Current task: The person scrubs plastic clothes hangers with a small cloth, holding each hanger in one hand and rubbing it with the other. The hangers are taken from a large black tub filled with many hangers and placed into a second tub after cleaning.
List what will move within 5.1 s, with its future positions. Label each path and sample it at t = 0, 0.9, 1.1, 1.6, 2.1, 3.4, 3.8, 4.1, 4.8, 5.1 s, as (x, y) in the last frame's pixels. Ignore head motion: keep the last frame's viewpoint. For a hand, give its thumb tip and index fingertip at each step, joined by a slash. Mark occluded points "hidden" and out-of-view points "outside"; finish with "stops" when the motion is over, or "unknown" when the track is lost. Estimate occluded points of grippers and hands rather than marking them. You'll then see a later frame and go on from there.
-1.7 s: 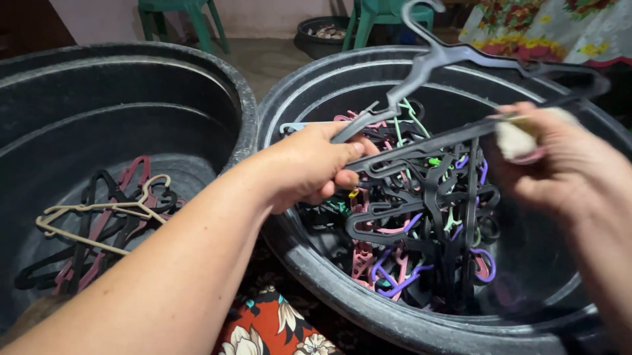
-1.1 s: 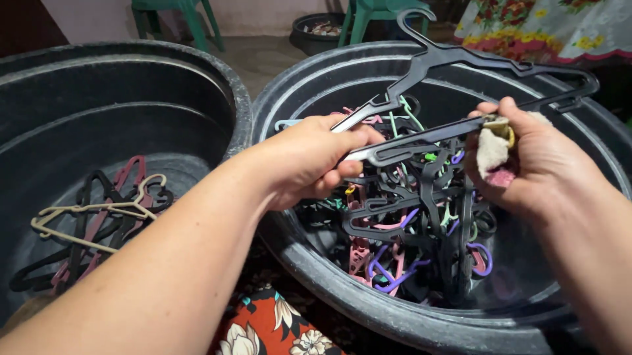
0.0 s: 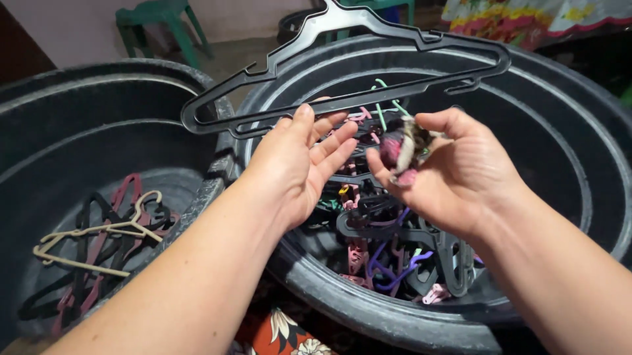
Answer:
black plastic hanger: (341, 49) (369, 53) (374, 53) (358, 50) (285, 65) (363, 108) (370, 89) (394, 99) (409, 103) (396, 95)
small pink and cream cloth: (405, 150) (428, 111) (421, 113) (472, 122) (420, 139) (383, 127) (399, 135) (380, 141) (459, 97) (508, 78)
left hand: (300, 111)/(311, 118) (322, 114)/(335, 126) (327, 113)/(339, 124) (315, 112)/(337, 115) (339, 115)/(363, 120) (328, 125)/(358, 140) (320, 120)/(352, 132) (340, 126)/(363, 141) (344, 127)/(365, 142) (329, 121)/(346, 135)
right hand: (425, 121)/(408, 132) (433, 98)/(431, 114) (422, 101)/(416, 115) (475, 96)/(457, 115) (405, 133)/(404, 145) (386, 131)/(391, 114) (396, 120)/(378, 123) (384, 138)/(378, 148) (478, 70)/(470, 82) (516, 57)/(500, 64)

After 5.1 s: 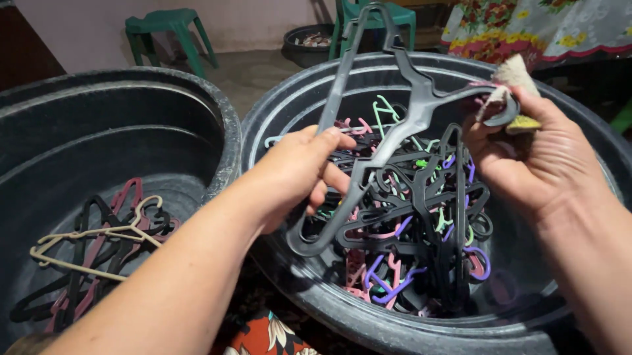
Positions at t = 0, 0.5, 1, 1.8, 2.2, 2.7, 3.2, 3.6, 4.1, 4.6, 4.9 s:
black plastic hanger: (400, 110) (393, 137) (387, 159) (349, 134) (347, 130) (342, 131) (340, 128) (324, 121) (324, 117) (362, 134) (363, 135)
small pink and cream cloth: (509, 97) (398, 168) (449, 129) (432, 131) (413, 132) (441, 134) (444, 135) (433, 145) (473, 137) (442, 130) (394, 164)
left hand: (334, 134)/(350, 147) (357, 142)/(370, 163) (313, 105)/(363, 143) (334, 132)/(347, 140) (330, 129)/(341, 135) (325, 129)/(341, 132) (319, 125)/(337, 130) (307, 122)/(324, 125) (297, 117)/(314, 121) (331, 128)/(349, 133) (333, 131)/(350, 131)
right hand: (517, 77)/(501, 83) (404, 165)/(386, 162) (427, 137)/(446, 115) (413, 134)/(431, 127) (397, 142)/(406, 130) (430, 134)/(442, 127) (428, 125)/(439, 124) (458, 109)/(425, 128) (472, 117)/(458, 127) (457, 90)/(439, 110) (391, 139)/(389, 150)

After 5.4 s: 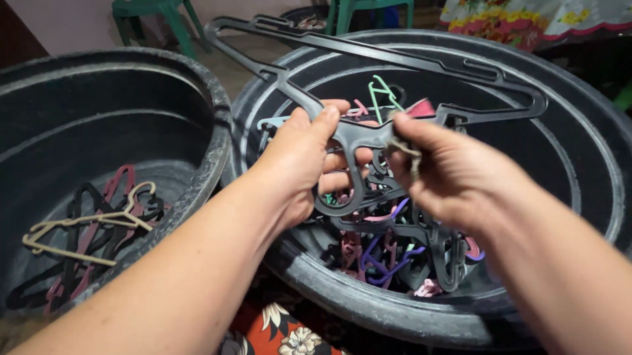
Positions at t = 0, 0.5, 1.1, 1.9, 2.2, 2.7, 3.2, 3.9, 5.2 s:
black plastic hanger: (360, 113) (376, 85) (361, 94) (338, 106) (337, 107) (335, 103) (308, 90) (303, 86) (254, 110)
small pink and cream cloth: (410, 133) (472, 134) (451, 139) (424, 155) (423, 157) (421, 156) (450, 150) (434, 151) (402, 125)
left hand: (331, 107)/(346, 109) (314, 89)/(356, 97) (386, 129)/(393, 135) (363, 122)/(374, 137) (363, 121)/(375, 133) (363, 123)/(374, 134) (336, 106)/(356, 109) (330, 105)/(350, 101) (329, 107)/(349, 105)
right hand: (400, 111)/(404, 128) (490, 102)/(473, 120) (475, 103)/(455, 120) (440, 120)/(422, 131) (438, 120)/(420, 132) (436, 122)/(419, 132) (455, 105)/(452, 119) (446, 114)/(442, 129) (405, 133)/(389, 88)

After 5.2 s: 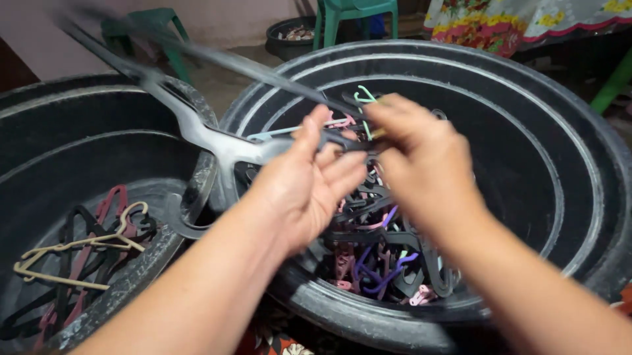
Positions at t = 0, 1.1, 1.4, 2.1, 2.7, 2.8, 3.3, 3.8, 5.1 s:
black plastic hanger: (232, 126) (235, 114) (233, 119) (251, 94) (279, 55) (296, 63) (368, 78) (359, 78) (376, 103)
small pink and cream cloth: (375, 133) (344, 146) (425, 116) (379, 170) (354, 174) (344, 185) (397, 156) (425, 128) (472, 125)
left hand: (306, 119)/(327, 115) (320, 116)/(352, 110) (306, 114)/(330, 101) (320, 112)/(338, 112) (316, 136)/(313, 120) (320, 136)/(319, 112) (353, 174)/(351, 146) (323, 164)/(329, 128) (272, 88)/(311, 92)
right hand: (379, 141)/(360, 98) (349, 165)/(336, 129) (416, 126)/(411, 104) (391, 122)/(364, 134) (328, 164)/(313, 161) (328, 175)/(312, 168) (392, 121)/(385, 116) (433, 100)/(431, 112) (481, 98)/(477, 110)

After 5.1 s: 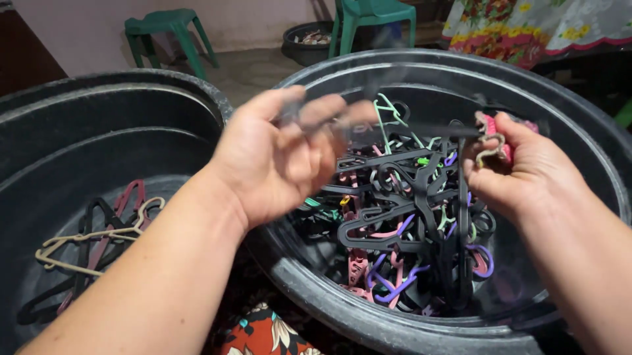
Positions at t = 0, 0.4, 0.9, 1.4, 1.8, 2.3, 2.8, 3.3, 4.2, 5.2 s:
black plastic hanger: (395, 113) (309, 110) (298, 100) (297, 98) (301, 100) (293, 111) (296, 99) (301, 94) (306, 96) (308, 92)
small pink and cream cloth: (492, 140) (392, 164) (450, 155) (424, 161) (469, 144) (430, 147) (424, 145) (381, 137) (451, 158) (370, 166)
left hand: (300, 94)/(337, 100) (356, 127)/(369, 124) (341, 120)/(359, 103) (350, 123)/(371, 104) (352, 124)/(349, 107) (365, 141)/(349, 110) (365, 146)/(348, 113) (367, 143)/(364, 114) (364, 137)/(368, 109) (320, 127)/(346, 139)
right hand: (502, 113)/(497, 125) (409, 136)/(402, 147) (461, 129)/(449, 132) (423, 136)/(416, 153) (458, 130)/(460, 146) (419, 136)/(414, 143) (407, 149)/(414, 132) (390, 153)/(384, 131) (481, 145)/(438, 130) (375, 146)/(369, 134)

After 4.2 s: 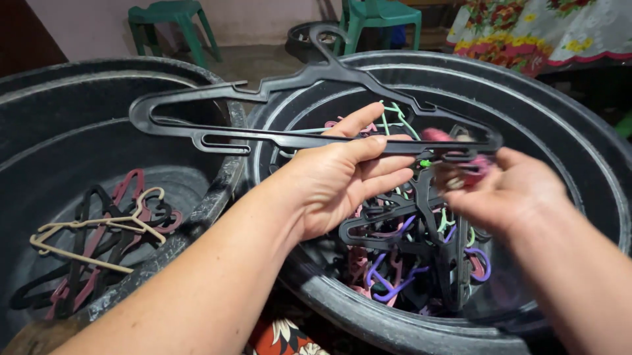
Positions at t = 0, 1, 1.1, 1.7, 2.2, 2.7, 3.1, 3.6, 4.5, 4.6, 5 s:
black plastic hanger: (321, 94) (322, 90) (320, 93) (381, 117) (405, 124) (476, 131) (451, 100) (427, 126) (443, 136) (442, 119) (447, 123)
small pink and cream cloth: (459, 163) (382, 166) (386, 183) (366, 196) (362, 189) (492, 121) (397, 159) (348, 149) (376, 161) (404, 148) (409, 152)
left hand: (378, 137)/(381, 109) (333, 126)/(358, 139) (325, 130)/(358, 145) (335, 123)/(356, 139) (345, 135)/(363, 148) (380, 135)/(393, 157) (376, 154)/(388, 165) (346, 156)/(363, 164) (357, 160)/(373, 158) (368, 161)/(371, 164) (372, 162)/(379, 162)
right hand: (490, 151)/(448, 134) (389, 146)/(383, 135) (374, 152)/(368, 143) (371, 183)/(355, 191) (375, 152)/(364, 173) (516, 107)/(504, 114) (409, 136)/(402, 147) (363, 182)/(347, 137) (383, 175)/(379, 155) (412, 165)/(405, 136) (414, 171)/(408, 146)

